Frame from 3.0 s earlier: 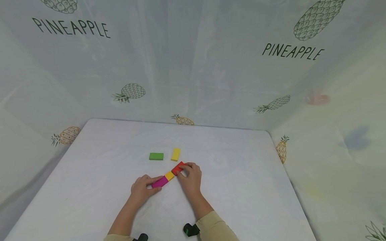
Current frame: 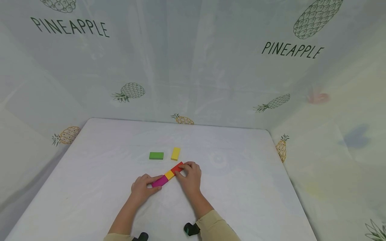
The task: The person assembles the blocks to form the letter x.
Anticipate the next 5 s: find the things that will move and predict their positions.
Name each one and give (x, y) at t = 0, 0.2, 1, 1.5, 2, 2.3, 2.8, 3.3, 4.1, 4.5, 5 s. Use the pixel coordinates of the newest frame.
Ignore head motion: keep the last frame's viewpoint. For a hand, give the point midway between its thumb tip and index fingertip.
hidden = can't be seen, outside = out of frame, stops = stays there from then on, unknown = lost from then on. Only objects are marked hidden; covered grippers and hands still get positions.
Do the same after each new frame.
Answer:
yellow rectangular block: (176, 154) (176, 154) (176, 154) (175, 155) (175, 155) (175, 156) (175, 155) (176, 156) (179, 161) (180, 166) (181, 173)
right hand: (176, 171) (177, 169) (174, 158) (173, 158) (173, 160) (173, 160) (172, 160) (173, 160) (177, 165) (177, 170) (178, 178)

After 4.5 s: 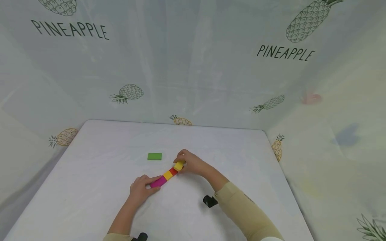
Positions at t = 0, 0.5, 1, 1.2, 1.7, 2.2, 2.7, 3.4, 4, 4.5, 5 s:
yellow rectangular block: (179, 166) (179, 173) (179, 178) (180, 180) (177, 184) stops
right hand: (176, 170) (176, 178) (178, 181) (178, 184) (176, 188) stops

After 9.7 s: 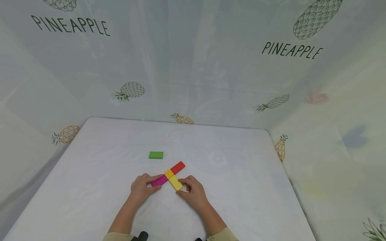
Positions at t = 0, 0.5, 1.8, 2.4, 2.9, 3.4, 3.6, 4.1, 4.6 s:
left hand: (160, 184) (160, 185) (160, 185) (160, 185) (161, 184) (159, 177) (159, 173) (157, 167) (158, 161)

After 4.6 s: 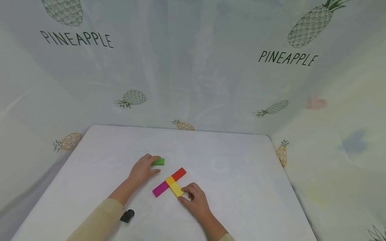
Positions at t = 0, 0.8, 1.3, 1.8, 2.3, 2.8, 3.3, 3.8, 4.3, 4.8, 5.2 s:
green rectangular block: (159, 162) (158, 161) (158, 161) (158, 161) (159, 160) (163, 164) (164, 168) (165, 171) stops
left hand: (159, 167) (158, 165) (159, 165) (159, 164) (159, 163) (163, 167) (165, 172) (165, 175) stops

